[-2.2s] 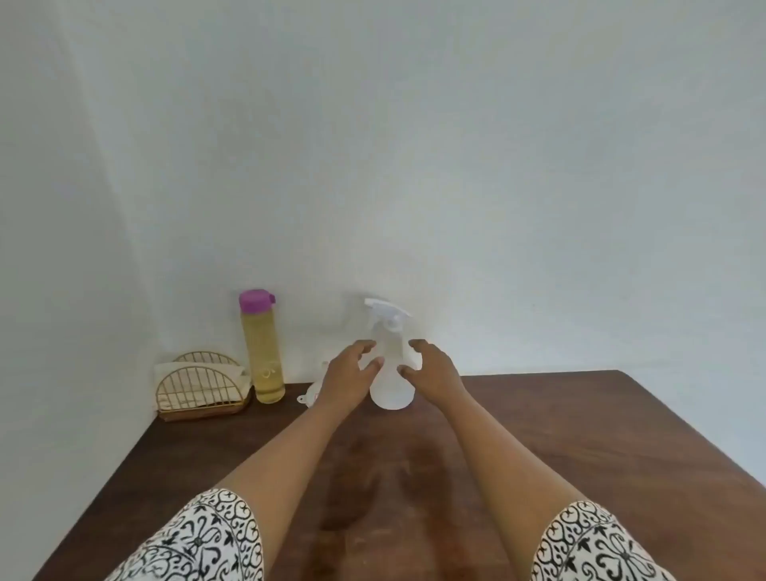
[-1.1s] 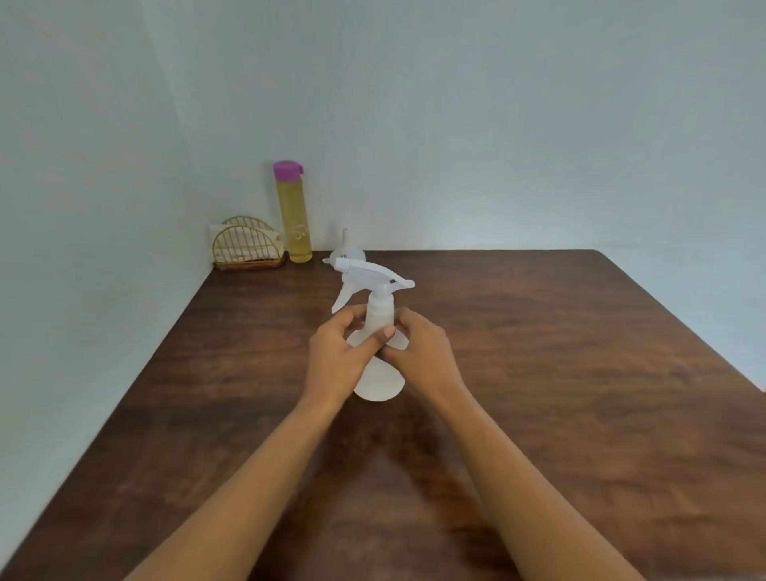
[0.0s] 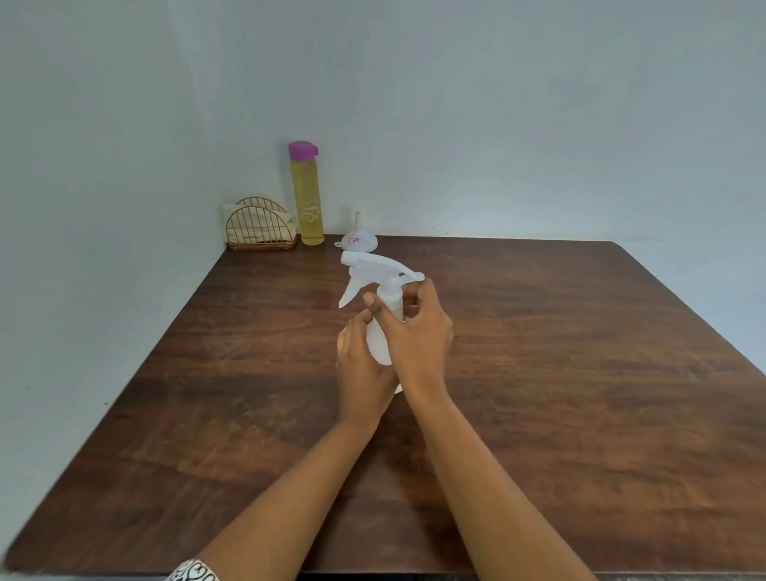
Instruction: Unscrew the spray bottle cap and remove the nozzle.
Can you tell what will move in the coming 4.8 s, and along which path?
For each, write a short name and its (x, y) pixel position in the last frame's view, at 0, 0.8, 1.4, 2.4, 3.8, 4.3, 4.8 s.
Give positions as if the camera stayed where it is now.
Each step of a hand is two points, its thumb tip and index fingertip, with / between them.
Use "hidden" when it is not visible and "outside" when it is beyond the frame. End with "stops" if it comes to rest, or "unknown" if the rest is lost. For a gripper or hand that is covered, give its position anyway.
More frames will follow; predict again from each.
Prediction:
white spray nozzle with tube: (382, 271) (380, 273) (380, 273) (380, 273) (383, 269) (381, 266) (403, 196)
right hand: (366, 292)/(395, 288) (364, 301)/(400, 291) (367, 301)/(398, 283) (394, 298)/(380, 288) (374, 308)/(389, 282) (377, 298)/(388, 271) (397, 224)/(408, 209)

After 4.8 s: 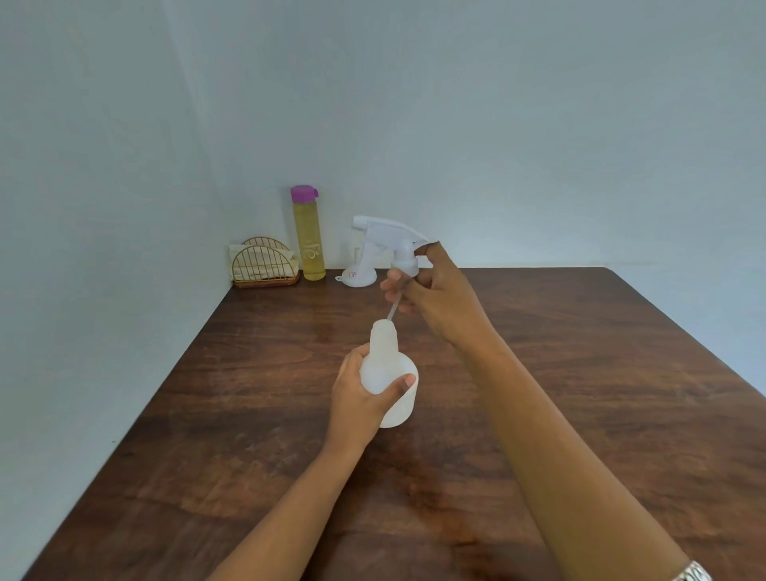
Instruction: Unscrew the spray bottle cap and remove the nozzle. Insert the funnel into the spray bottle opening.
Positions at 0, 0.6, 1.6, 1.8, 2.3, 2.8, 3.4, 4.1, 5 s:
white spray nozzle with tube: (393, 237) (478, 185) (451, 104) (462, 158) (494, 337) (480, 354) (472, 356) stops
white plastic funnel: (357, 274) (357, 274) (357, 274) (357, 274) (357, 274) (357, 274) (357, 274) (354, 272) (378, 260)
left hand: (411, 375)/(375, 345) (388, 305)/(390, 308) (369, 244)/(372, 248) (429, 317)/(435, 322) (525, 464)/(490, 422) (531, 464)/(480, 426) (335, 376)/(324, 368) (345, 354)/(317, 326) (330, 310)/(321, 295)
right hand: (388, 263)/(399, 248) (454, 212)/(465, 212) (428, 128)/(425, 137) (448, 180)/(447, 189) (492, 354)/(497, 364) (480, 365)/(495, 382) (434, 326)/(461, 338) (361, 259)/(354, 250) (401, 282)/(416, 281)

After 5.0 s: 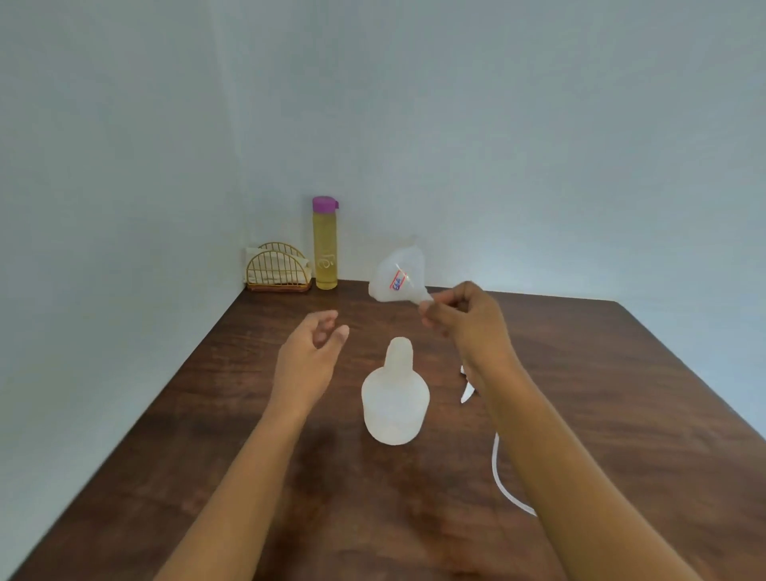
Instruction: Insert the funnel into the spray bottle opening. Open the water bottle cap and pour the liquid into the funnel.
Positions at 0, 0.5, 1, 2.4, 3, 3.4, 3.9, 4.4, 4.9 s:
white plastic funnel: (401, 278) (390, 292) (414, 278) (402, 319) (410, 318) stops
clear water bottle with yellow liquid: (326, 249) (326, 249) (326, 249) (326, 249) (326, 249) (326, 249) (324, 246) (314, 281) (291, 368)
purple bottle cap: (324, 205) (324, 205) (324, 205) (324, 205) (324, 205) (324, 205) (325, 205) (313, 232) (287, 304)
left hand: (347, 323)/(339, 307) (415, 303)/(372, 267) (410, 292)/(390, 242) (370, 307)/(368, 291) (269, 338)/(264, 327) (263, 348)/(253, 330) (264, 346)/(254, 327) (262, 348)/(253, 333) (315, 345)/(282, 306)
right hand: (422, 302)/(437, 302) (378, 347)/(402, 348) (435, 278)/(434, 271) (393, 349)/(429, 281) (270, 344)/(265, 329) (302, 281)/(326, 271) (311, 256)/(335, 251) (296, 294)/(323, 284) (272, 388)/(299, 360)

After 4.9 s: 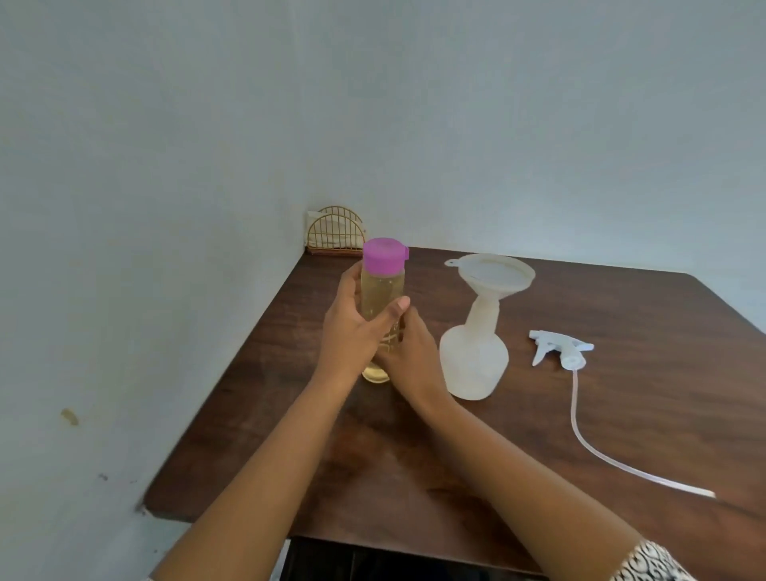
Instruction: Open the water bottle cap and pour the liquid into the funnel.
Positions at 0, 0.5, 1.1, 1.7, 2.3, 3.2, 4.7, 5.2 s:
clear water bottle with yellow liquid: (381, 320) (437, 371) (438, 380) stops
purple bottle cap: (384, 256) (450, 303) (452, 309) (467, 308) (468, 312) (470, 309) (476, 310) (474, 313)
left hand: (409, 297)/(372, 260) (478, 351)/(436, 309) (481, 355)/(443, 312) (472, 361)/(446, 319) (477, 362)/(453, 327) stops
right hand: (360, 340)/(381, 315) (495, 321)/(499, 298) (410, 308)/(430, 276) (420, 323)/(426, 268) (443, 321)/(422, 278) (427, 298)/(448, 274) (436, 315)/(424, 256) (461, 301)/(422, 264)

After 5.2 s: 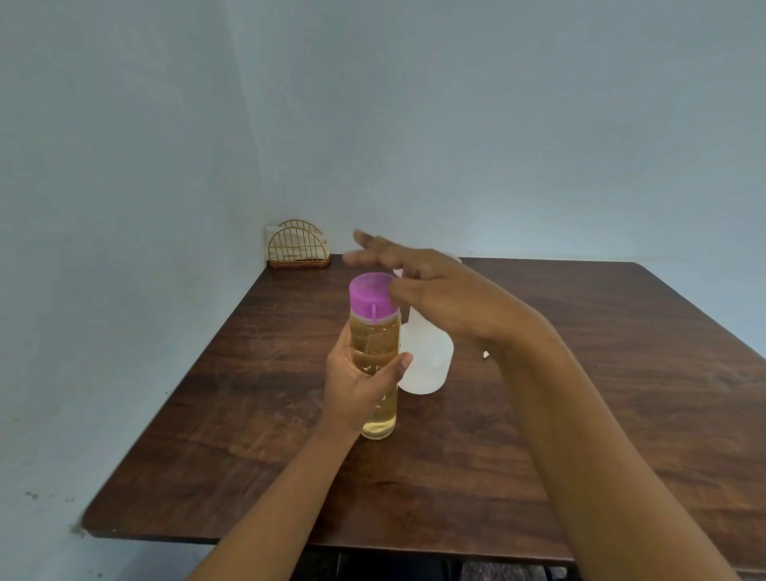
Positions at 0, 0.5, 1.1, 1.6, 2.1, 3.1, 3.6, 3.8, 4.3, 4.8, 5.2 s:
white plastic funnel: (440, 265) (440, 265) (440, 265) (440, 265) (440, 265) (440, 265) (440, 265) (440, 265) (434, 254) stops
clear water bottle with yellow liquid: (376, 368) (375, 368) (375, 368) (377, 369) (389, 368) (412, 368) (416, 367) (413, 367) (430, 351) (514, 260) (510, 280)
purple bottle cap: (373, 295) (374, 293) (373, 291) (372, 290) (415, 282) (551, 388) stops
left hand: (408, 353)/(385, 323) (409, 355)/(385, 322) (409, 351)/(385, 318) (411, 353)/(388, 325) (432, 358)/(399, 321) (461, 360)/(416, 320) (361, 324)/(372, 315) (357, 288)/(363, 280) (396, 251)/(399, 259) (398, 260)/(399, 260) (394, 257)/(395, 256)
right hand: (375, 289)/(339, 258) (366, 299)/(341, 249) (341, 313)/(352, 238) (358, 316)/(350, 273) (408, 311)/(393, 257) (536, 412)/(549, 355) (387, 382)/(412, 316) (374, 365)/(405, 320) (395, 346)/(423, 301) (482, 253)/(500, 219) (478, 282)/(497, 250)

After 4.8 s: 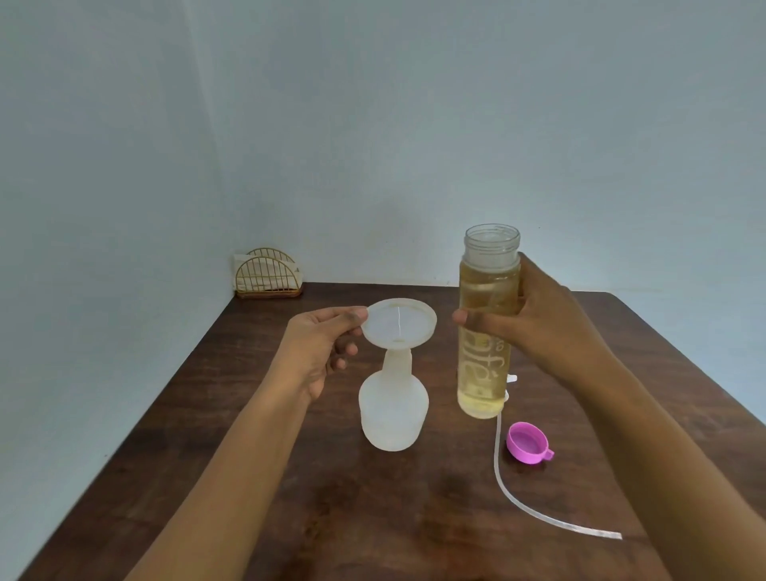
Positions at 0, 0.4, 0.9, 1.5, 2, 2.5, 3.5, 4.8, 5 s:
clear water bottle with yellow liquid: (486, 323) (483, 338) (486, 345) (488, 332) (489, 325) (492, 321) (489, 313) (497, 305) (498, 304)
right hand: (453, 316)/(472, 276) (450, 339)/(471, 303) (453, 352)/(463, 306) (466, 343)/(456, 294) (470, 339)/(454, 291) (472, 335)/(452, 288) (466, 328)/(443, 278) (472, 325)/(445, 275) (472, 323)/(445, 273)

